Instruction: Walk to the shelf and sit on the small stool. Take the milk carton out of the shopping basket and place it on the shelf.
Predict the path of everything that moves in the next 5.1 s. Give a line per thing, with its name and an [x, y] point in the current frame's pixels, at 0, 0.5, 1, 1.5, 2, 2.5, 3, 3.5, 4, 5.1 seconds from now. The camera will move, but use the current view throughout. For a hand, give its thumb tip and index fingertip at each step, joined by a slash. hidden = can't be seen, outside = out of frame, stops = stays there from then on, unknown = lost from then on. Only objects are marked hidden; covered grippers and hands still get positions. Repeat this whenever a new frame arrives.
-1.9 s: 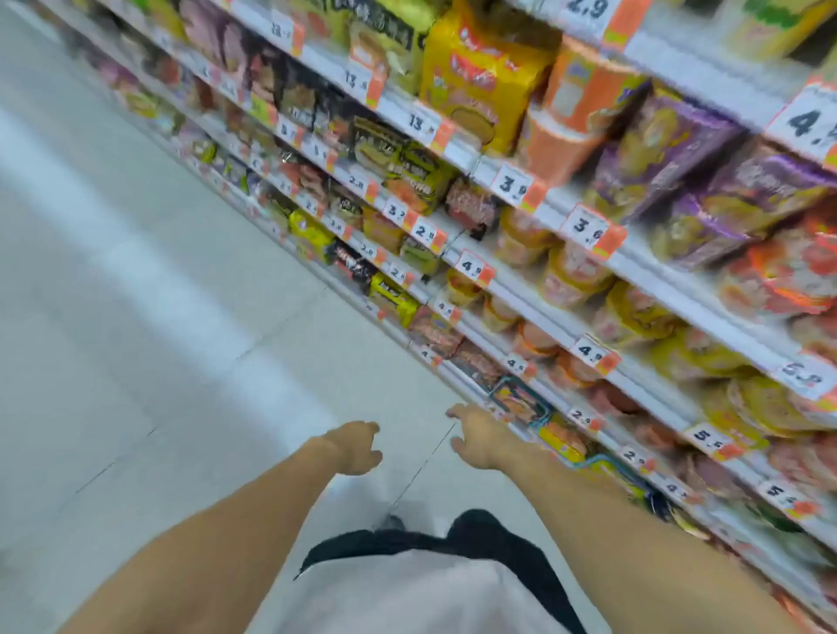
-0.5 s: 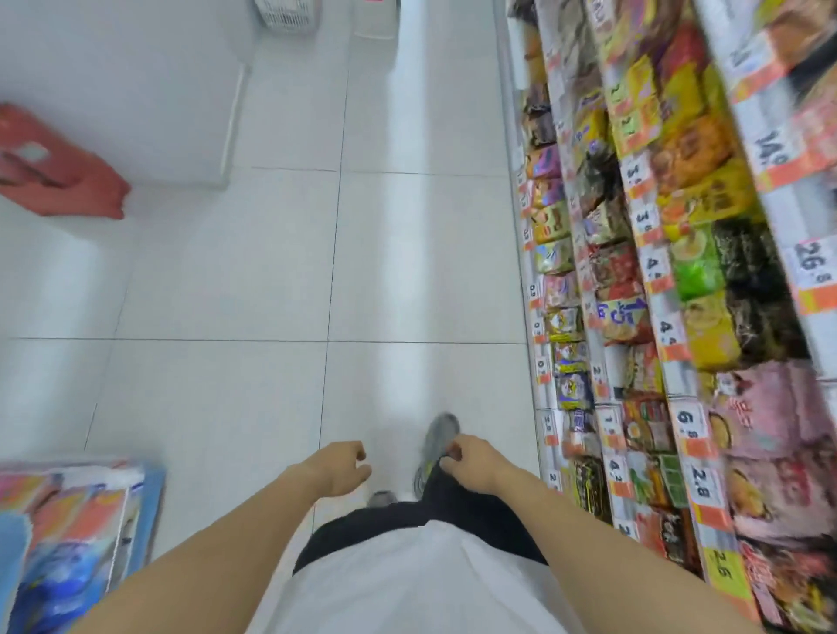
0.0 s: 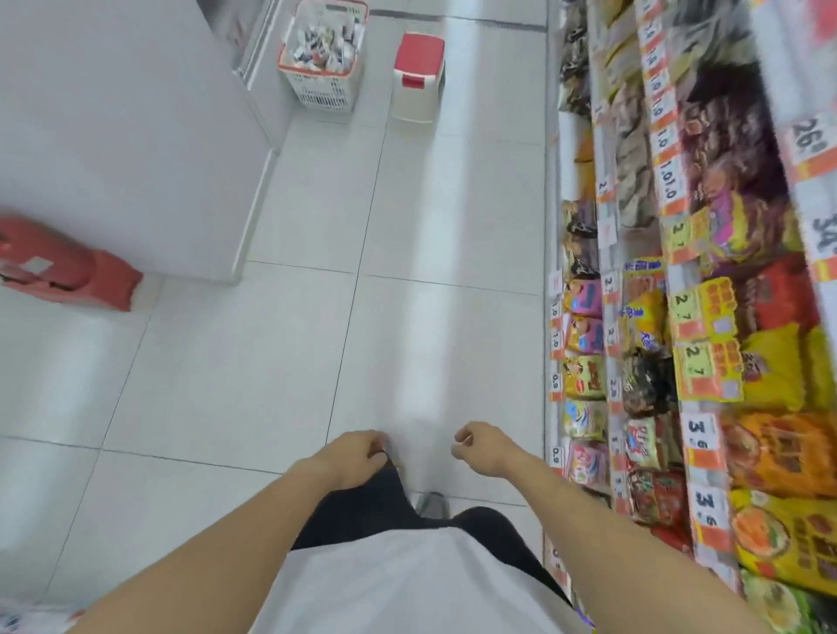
orange juice carton: hidden hidden hidden hidden hidden hidden hidden hidden [346, 22] outside
pink peach juice carton: hidden hidden hidden hidden hidden hidden hidden hidden [345, 55] outside
left hand: [381, 456]/[378, 453] [398, 172]/[392, 182] [435, 27]/[431, 40] outside outside outside outside [351, 46]/[344, 46] [352, 52]/[340, 54] outside
right hand: [453, 449]/[459, 441] [459, 176]/[462, 184] [477, 24]/[478, 36] outside outside outside outside [356, 17]/[348, 16] [348, 16]/[347, 14] outside

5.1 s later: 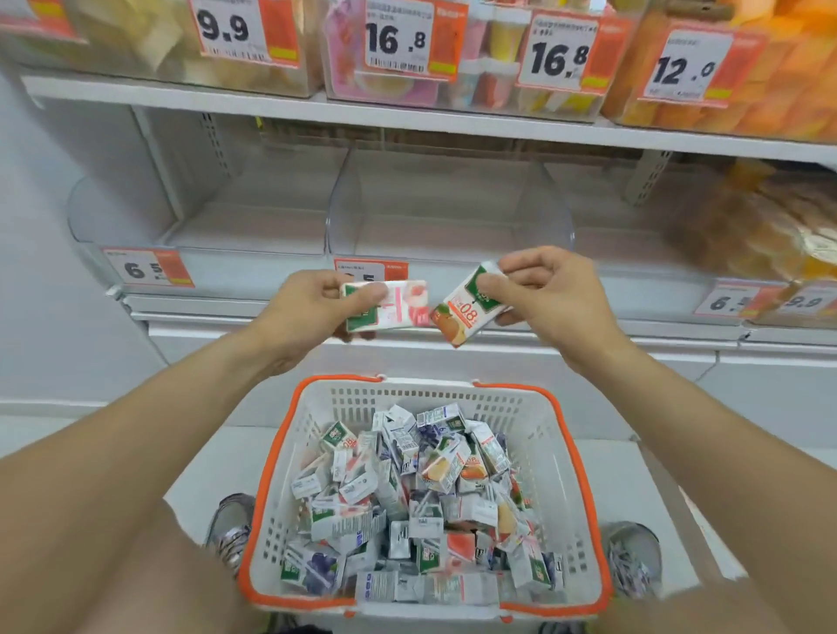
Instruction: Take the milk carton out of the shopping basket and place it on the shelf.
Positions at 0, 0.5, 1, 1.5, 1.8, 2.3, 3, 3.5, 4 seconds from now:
orange juice carton: [468, 305] [392, 194] [374, 202] stops
pink peach juice carton: [386, 306] [339, 265] [338, 253] [313, 242] [227, 221] [198, 185] [196, 191] stops
left hand: [384, 292]/[377, 298] [342, 236]/[344, 240] [338, 226]/[345, 230] [318, 230]/[291, 219] [194, 190]/[194, 184] [194, 242]/[183, 249] [210, 241]/[190, 213] [364, 421]/[358, 412] [362, 469]/[352, 444]
right hand: [484, 281]/[501, 273] [397, 187]/[403, 177] [383, 197]/[375, 178] [326, 247]/[312, 204] [234, 227]/[225, 190] [206, 186]/[202, 165] [211, 223]/[205, 216] [403, 407]/[400, 407] [394, 448]/[402, 427]

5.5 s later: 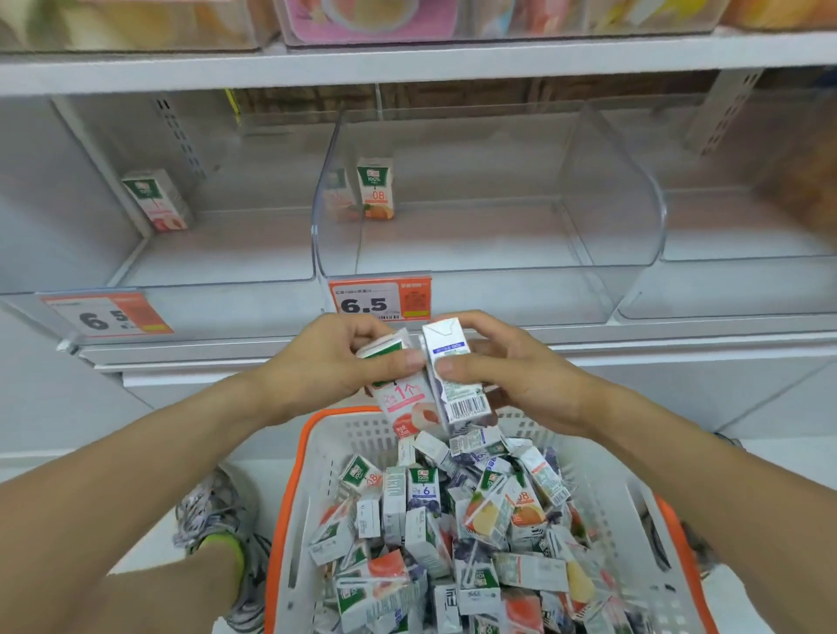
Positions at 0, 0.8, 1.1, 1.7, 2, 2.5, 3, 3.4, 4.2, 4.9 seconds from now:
purple grape juice carton: [456, 375] [673, 173] [622, 178] [621, 160] [614, 165] [602, 171] [590, 178] stops
pink peach juice carton: [399, 384] [555, 226] [552, 223] [550, 224] [553, 220] [364, 261] [159, 209] [156, 211] [152, 219] [152, 219]
left hand: [420, 357]/[410, 360] [575, 192]/[570, 184] [573, 206]/[563, 179] [557, 208]/[545, 186] [553, 206]/[551, 178] [357, 220]/[353, 194] [142, 283]/[134, 259] [100, 286]/[115, 290] [228, 315]/[229, 320] [428, 562]/[404, 564]
right hand: [437, 368]/[428, 332] [654, 166]/[684, 144] [620, 201]/[639, 167] [611, 173]/[613, 170] [668, 158]/[664, 153] [380, 249]/[372, 198] [131, 199]/[152, 174] [135, 201]/[145, 181] [233, 314]/[223, 307] [477, 503]/[485, 466]

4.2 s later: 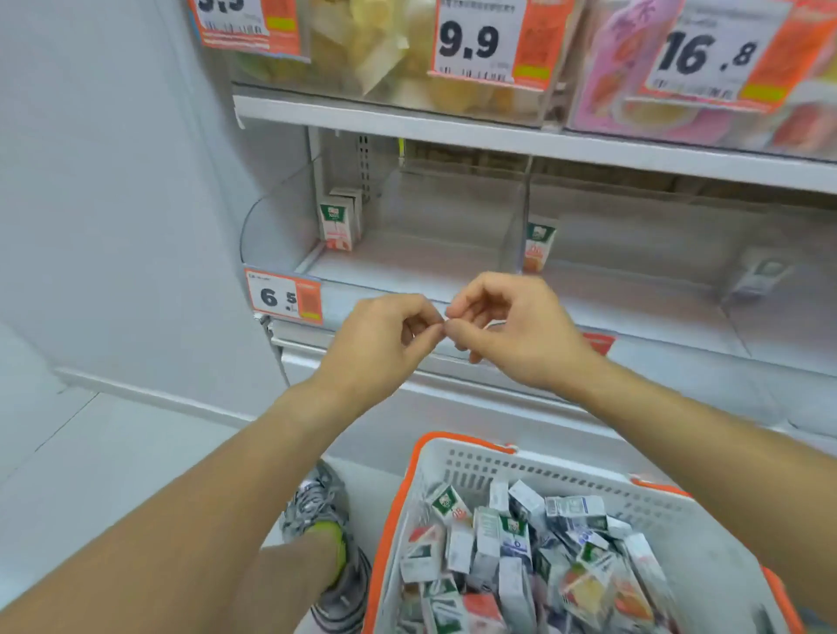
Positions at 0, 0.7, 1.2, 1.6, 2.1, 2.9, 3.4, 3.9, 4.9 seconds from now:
orange juice carton: [590, 583] [584, 580] [580, 583] [575, 553] [580, 504] [547, 250] [535, 254] hidden hidden
pink peach juice carton: hidden [481, 588] [486, 539] [499, 519] [515, 463] [460, 262] [463, 274] [436, 258] [329, 234]
left hand: [439, 328]/[439, 332] [532, 619]/[496, 613] [515, 579]/[504, 520] [510, 500]/[506, 506] [566, 492]/[535, 466] [508, 284]/[462, 246] [482, 264]/[480, 274] [400, 224]/[435, 248] [336, 275]/[330, 278]
right hand: [451, 328]/[455, 321] [580, 575]/[587, 538] [575, 574]/[582, 539] [574, 530]/[574, 507] [579, 471]/[583, 463] [531, 230]/[561, 239] [549, 251]/[559, 225] [445, 268]/[439, 216] [343, 212]/[356, 187]

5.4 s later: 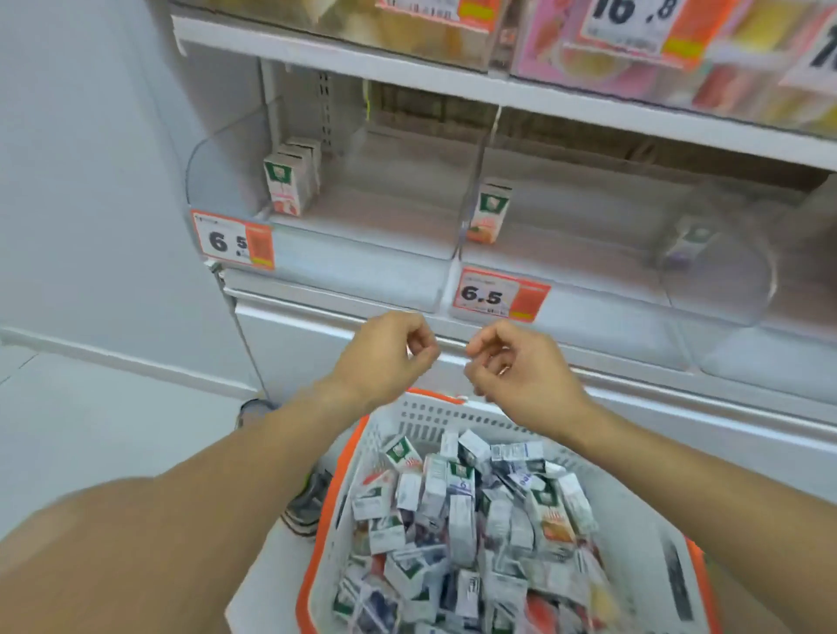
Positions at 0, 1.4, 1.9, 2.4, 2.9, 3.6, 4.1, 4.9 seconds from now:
purple grape juice carton: hidden [537, 479] [655, 367] outside [735, 233] [712, 243] [696, 249] [696, 249]
pink peach juice carton: hidden [478, 454] [571, 350] [663, 243] [636, 245] [595, 242] [324, 175] [275, 190]
left hand: [433, 349]/[430, 353] [490, 417]/[476, 426] [646, 322]/[571, 328] [700, 221]/[682, 215] [670, 233]/[650, 200] [643, 238]/[615, 195] [280, 185]/[288, 155] [273, 226]/[272, 214]
right hand: [473, 366]/[470, 358] [532, 468]/[540, 452] [650, 352]/[649, 334] outside [703, 240]/[710, 225] [635, 268]/[646, 204] [336, 177]/[350, 145] [273, 187]/[285, 162]

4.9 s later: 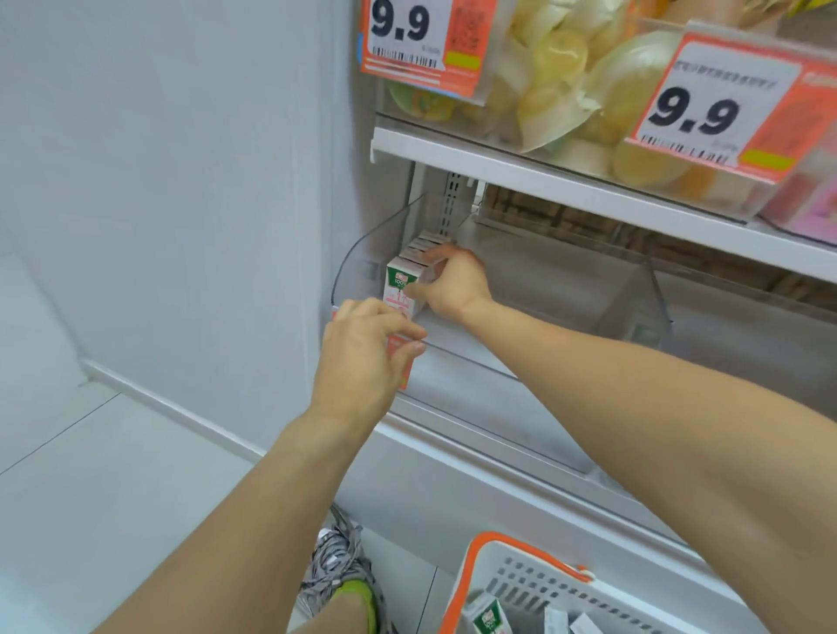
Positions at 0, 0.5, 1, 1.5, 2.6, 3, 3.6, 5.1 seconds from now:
orange juice carton: hidden hidden outside outside outside [707, 357] [648, 361] hidden
pink peach juice carton: hidden hidden outside outside [796, 514] [665, 444] [633, 405] [456, 278]
left hand: [421, 345]/[422, 331] [568, 513]/[565, 519] outside outside outside/[811, 509] [689, 458]/[676, 423] [650, 426]/[607, 382] [403, 346]/[412, 313]
right hand: [409, 289]/[423, 263] [625, 609]/[637, 608] outside outside outside [705, 338]/[734, 321] [649, 368]/[650, 319] [463, 282]/[481, 250]

